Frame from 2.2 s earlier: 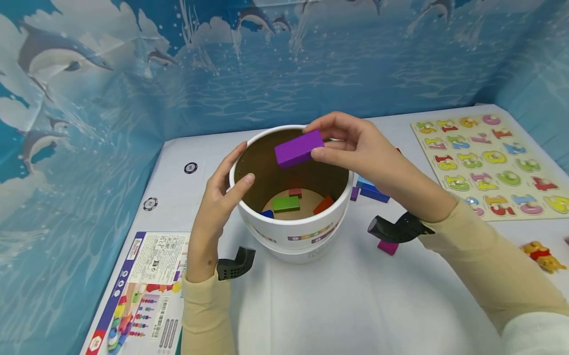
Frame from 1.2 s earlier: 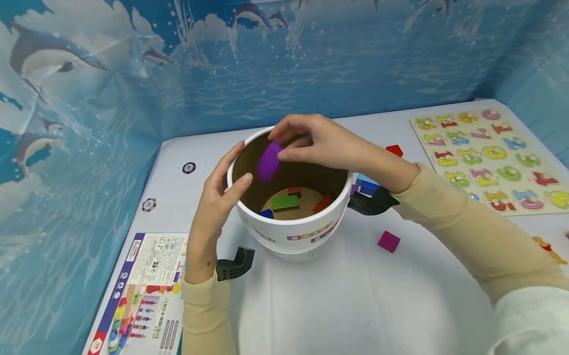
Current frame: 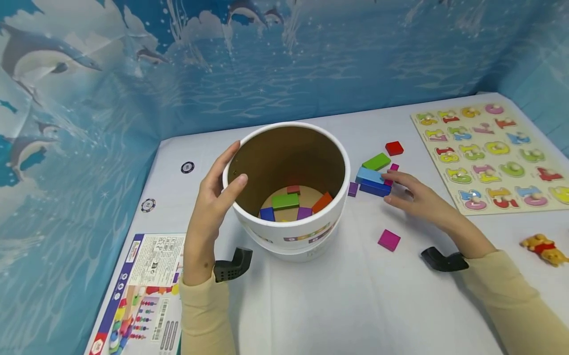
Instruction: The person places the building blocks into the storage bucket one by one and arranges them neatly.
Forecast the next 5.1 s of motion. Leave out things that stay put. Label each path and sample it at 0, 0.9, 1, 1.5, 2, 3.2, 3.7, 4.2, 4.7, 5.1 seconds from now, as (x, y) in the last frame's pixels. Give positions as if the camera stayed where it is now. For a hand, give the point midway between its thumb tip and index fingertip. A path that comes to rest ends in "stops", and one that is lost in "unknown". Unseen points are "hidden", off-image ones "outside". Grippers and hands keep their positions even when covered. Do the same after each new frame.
long dark blue block: (374, 188) (380, 185) (383, 183) (378, 142) (294, 150) (294, 199) stops
light blue rectangular block: (370, 177) (370, 177) (370, 177) (370, 177) (370, 177) (370, 177) (365, 176) (367, 178) (371, 171) (378, 162)
right hand: (391, 188) (394, 184) (397, 180) (399, 137) (320, 137) (382, 131) (372, 174) (368, 179) (375, 168) (384, 158)

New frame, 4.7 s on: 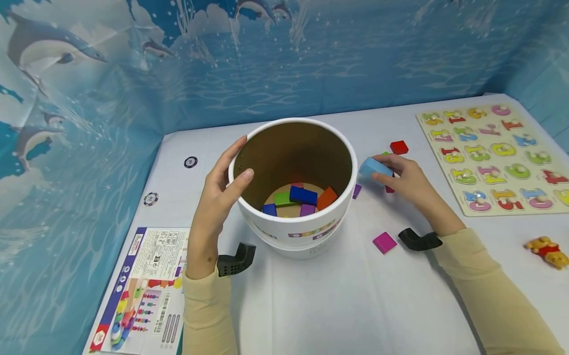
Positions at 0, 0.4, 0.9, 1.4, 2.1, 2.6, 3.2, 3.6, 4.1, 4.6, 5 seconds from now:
light blue rectangular block: (376, 170) (384, 161) (383, 160) (334, 169) (295, 207) (305, 206) stops
long magenta block: (389, 187) (389, 187) (389, 187) (389, 187) (389, 187) (389, 187) (389, 187) (394, 176) (397, 188) hidden (323, 149)
right hand: (380, 167) (390, 157) (384, 153) (327, 170) (304, 211) (333, 167) (411, 169) (396, 171) (401, 179) (406, 133) (328, 140)

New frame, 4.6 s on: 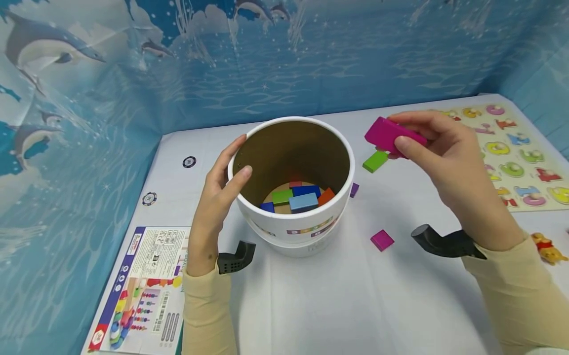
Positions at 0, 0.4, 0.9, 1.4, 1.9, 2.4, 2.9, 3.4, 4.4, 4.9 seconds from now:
long magenta block: (395, 137) (322, 145) (300, 181) (312, 200) hidden hidden hidden hidden hidden hidden
magenta square block: (382, 240) (382, 240) (382, 240) (382, 240) (382, 240) (382, 240) (382, 239) (379, 225) (360, 145) (319, 159)
right hand: (403, 132) (326, 138) (303, 180) (311, 203) (356, 172) (381, 235) (383, 243) (385, 229) (365, 149) (324, 167)

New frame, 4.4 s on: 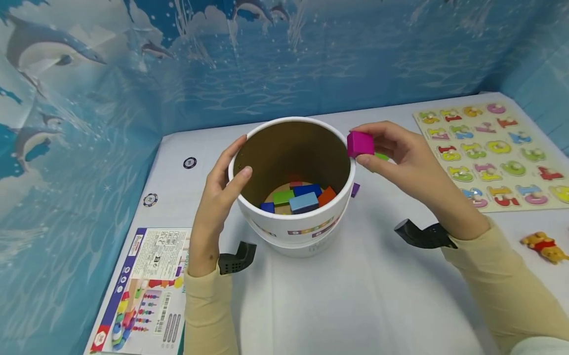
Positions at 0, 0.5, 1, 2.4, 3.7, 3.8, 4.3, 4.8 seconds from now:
magenta square block: (360, 144) (319, 159) (303, 171) hidden hidden hidden hidden hidden
green arch block: (380, 157) (380, 157) (380, 157) (373, 162) (379, 122) (357, 129) (300, 148) (294, 160)
right hand: (366, 148) (324, 166) (310, 177) (373, 162) (387, 119) (366, 125) (304, 144) (294, 166)

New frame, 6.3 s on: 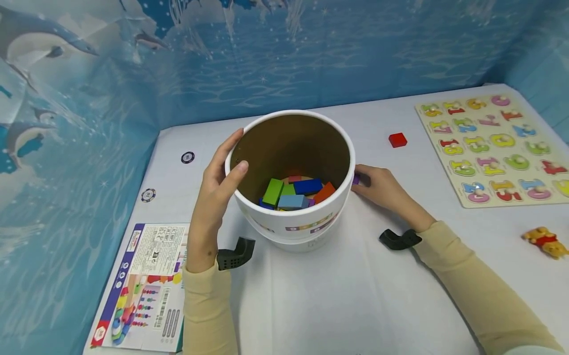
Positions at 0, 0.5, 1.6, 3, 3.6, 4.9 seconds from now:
flat purple block: (357, 178) (365, 171) (320, 148) hidden hidden hidden
small red cube: (397, 140) (397, 140) (397, 140) (397, 140) (397, 140) (376, 132)
right hand: (357, 179) (371, 167) (355, 136) (360, 128) (401, 124) (386, 129)

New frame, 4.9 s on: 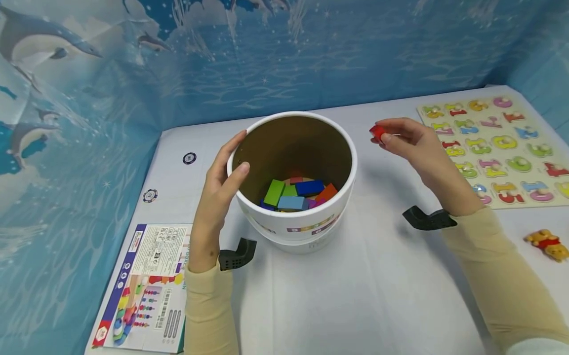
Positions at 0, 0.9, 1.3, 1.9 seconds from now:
small red cube: (378, 133) (317, 161) (310, 176) (324, 192)
right hand: (388, 131) (325, 164) (315, 177) (363, 151)

